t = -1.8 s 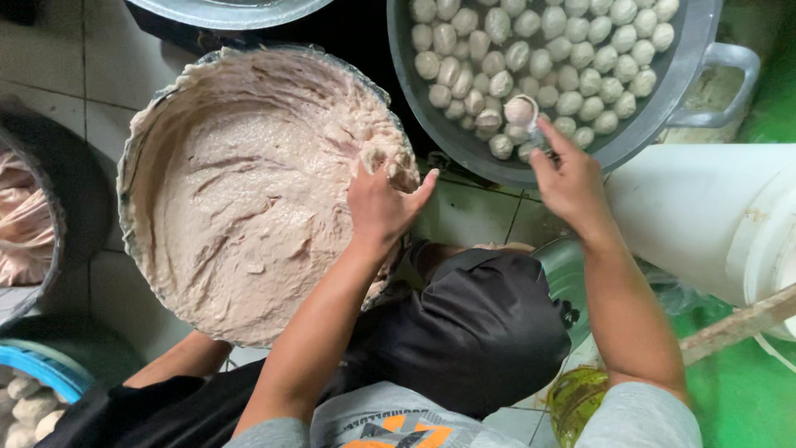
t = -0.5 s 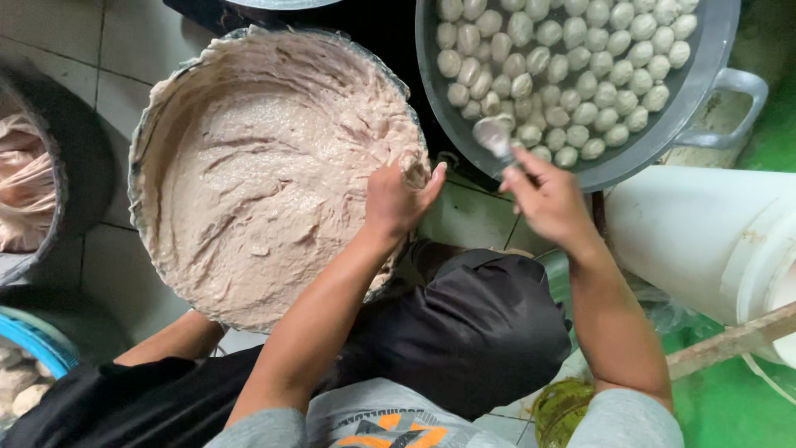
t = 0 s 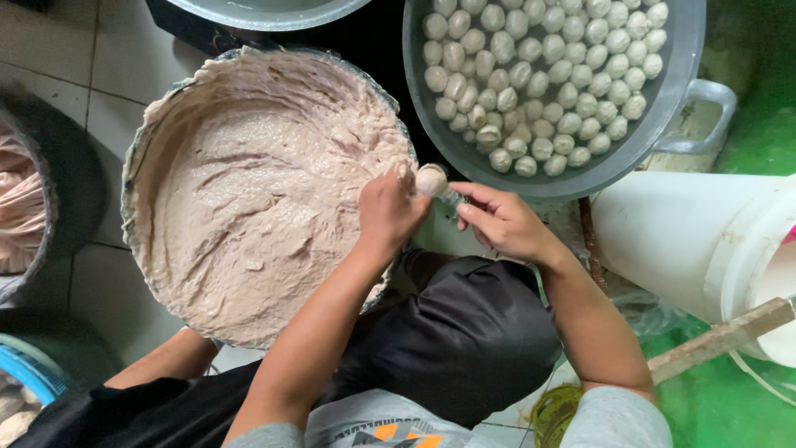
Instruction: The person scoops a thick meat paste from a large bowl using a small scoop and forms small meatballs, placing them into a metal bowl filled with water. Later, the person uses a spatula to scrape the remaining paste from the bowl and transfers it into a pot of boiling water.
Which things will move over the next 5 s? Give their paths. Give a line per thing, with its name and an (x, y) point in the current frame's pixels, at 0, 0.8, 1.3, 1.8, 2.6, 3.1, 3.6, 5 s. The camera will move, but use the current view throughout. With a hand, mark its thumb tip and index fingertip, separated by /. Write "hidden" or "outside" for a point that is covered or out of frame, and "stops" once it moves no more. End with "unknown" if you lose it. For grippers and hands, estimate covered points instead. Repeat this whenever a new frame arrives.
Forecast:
small scoop with wrapped handle: (445, 192) (434, 189) (503, 137) (560, 120) (427, 187) (505, 111) (425, 191) (450, 178)
left hand: (425, 190)/(410, 185) (427, 186)/(413, 176) (389, 168)/(379, 175) (416, 161)/(385, 133) (421, 180)/(412, 171) (423, 174)/(401, 177) (420, 185)/(414, 177) (413, 185)/(390, 183)
right hand: (463, 211)/(447, 188) (451, 209)/(439, 182) (508, 160)/(510, 133) (556, 141)/(572, 118) (445, 205)/(433, 182) (508, 129)/(515, 98) (440, 206)/(426, 183) (465, 193)/(450, 174)

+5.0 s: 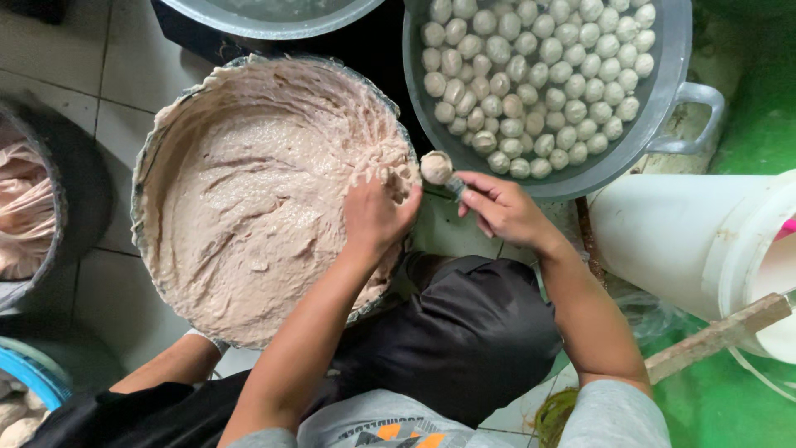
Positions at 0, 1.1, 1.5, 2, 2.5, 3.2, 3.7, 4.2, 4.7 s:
small scoop with wrapped handle: (451, 182) (502, 118) (385, 200) (401, 221) (415, 212) (412, 207) (432, 171) (442, 174) (510, 112)
left hand: (416, 189)/(393, 187) (369, 259)/(334, 213) (358, 272)/(325, 227) (409, 265)/(369, 208) (414, 209)/(377, 169) (414, 203)/(393, 186) (418, 179)/(405, 176) (421, 174)/(398, 172) (413, 171)/(397, 164)
right hand: (467, 196)/(451, 178) (511, 146)/(517, 106) (409, 221)/(399, 186) (418, 241)/(408, 207) (433, 233)/(421, 196) (434, 225)/(420, 191) (461, 190)/(447, 168) (463, 188)/(448, 174) (516, 142)/(516, 119)

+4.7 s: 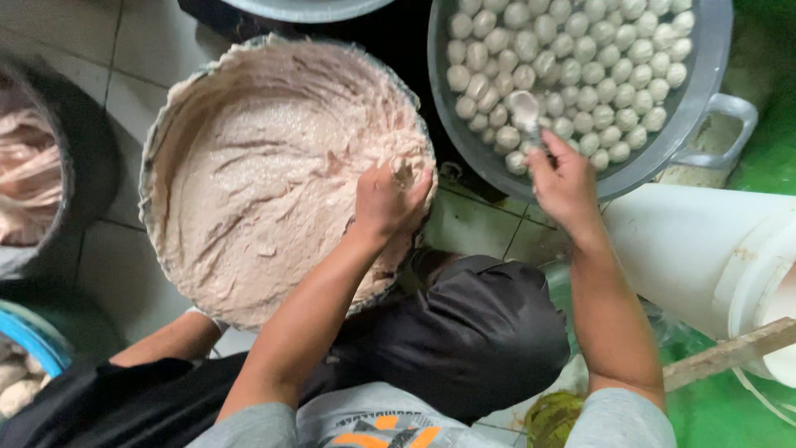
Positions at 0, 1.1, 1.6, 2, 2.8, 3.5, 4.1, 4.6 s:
small scoop with wrapped handle: (530, 122) (463, 173) (472, 174) (496, 150) (554, 130) (444, 189) (506, 143) (432, 195)
left hand: (428, 174)/(412, 165) (436, 176)/(418, 159) (429, 180)/(400, 179) (433, 179)/(409, 172) (428, 190)/(409, 152) (433, 186)/(421, 175) (432, 186)/(399, 187) (426, 188)/(423, 176)
right hand: (533, 153)/(535, 130) (484, 196)/(475, 169) (484, 195)/(475, 170) (503, 178)/(497, 150) (555, 154)/(564, 125) (464, 207)/(456, 186) (516, 165)/(519, 146) (450, 210)/(439, 190)

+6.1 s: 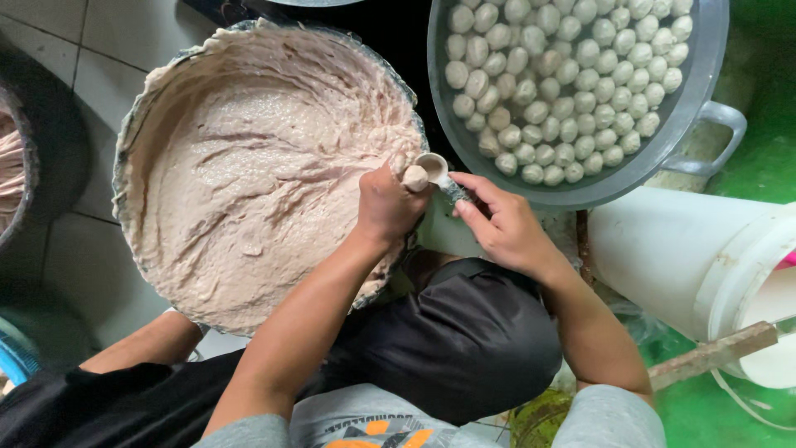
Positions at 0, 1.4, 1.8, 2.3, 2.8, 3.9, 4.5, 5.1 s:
small scoop with wrapped handle: (444, 182) (459, 179) (530, 124) (439, 196) (509, 133) (503, 142) (441, 199) (479, 159)
left hand: (432, 180)/(419, 165) (434, 181)/(411, 177) (436, 176)/(412, 168) (429, 186)/(420, 178) (437, 187)/(402, 184) (438, 185)/(407, 171) (430, 190)/(420, 179) (436, 179)/(415, 176)
right hand: (460, 203)/(451, 174) (475, 199)/(461, 175) (532, 153)/(539, 127) (457, 210)/(441, 195) (516, 161)/(522, 137) (511, 161)/(516, 143) (457, 210)/(446, 196) (491, 183)/(491, 168)

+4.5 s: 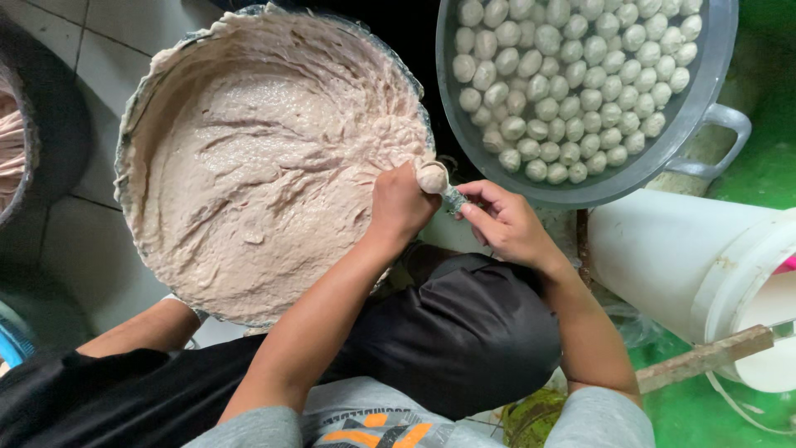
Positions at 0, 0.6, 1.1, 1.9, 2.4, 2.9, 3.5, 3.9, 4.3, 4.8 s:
small scoop with wrapped handle: (449, 195) (488, 157) (453, 197) (446, 186) (519, 143) (460, 175) (503, 147) (498, 147) (439, 195) (490, 133)
left hand: (438, 186)/(429, 175) (445, 175)/(423, 171) (442, 188)/(425, 177) (436, 182)/(427, 172) (421, 188)/(377, 176) (437, 175)/(417, 166) (437, 182)/(401, 175) (434, 177)/(413, 168) (431, 189)/(421, 179) (442, 189)/(411, 177)
right hand: (465, 207)/(454, 193) (500, 181)/(499, 166) (470, 208)/(458, 198) (464, 204)/(457, 183) (520, 167)/(524, 139) (478, 195)/(467, 168) (510, 170)/(508, 141) (511, 174)/(505, 145) (456, 206)/(438, 187) (500, 154)/(499, 124)

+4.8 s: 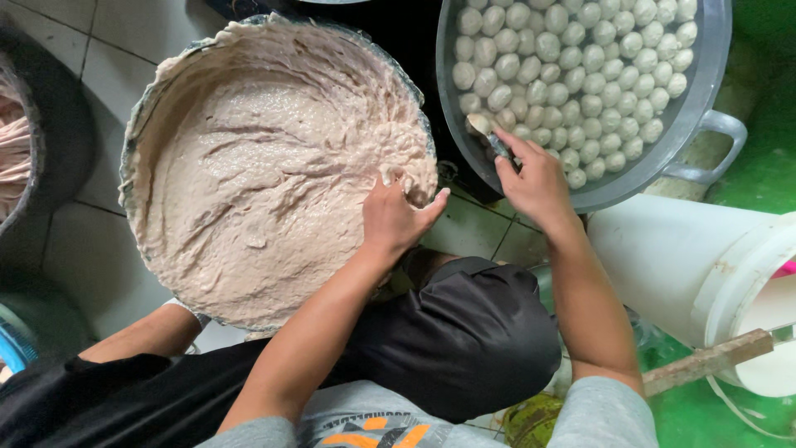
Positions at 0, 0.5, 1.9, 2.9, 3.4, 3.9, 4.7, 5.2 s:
small scoop with wrapped handle: (493, 138) (442, 191) (468, 165) (592, 104) (383, 427) (387, 384) (449, 188) (471, 203)
large bowl of pink meat paste: (279, 172) (279, 172) (279, 172) (279, 172) (279, 172) (279, 172) (312, 235) (328, 192)
left hand: (444, 193)/(414, 181) (432, 185)/(425, 177) (426, 187)/(401, 185) (365, 234)/(328, 212) (353, 282)/(328, 252) (333, 299)/(297, 268) (220, 274)/(180, 254) (193, 233)/(168, 223)
right hand: (502, 158)/(501, 128) (460, 205)/(446, 185) (486, 180)/(471, 159) (583, 130)/(599, 106) outside/(378, 406) outside/(381, 377) (462, 213)/(460, 210) (461, 194)/(449, 200)

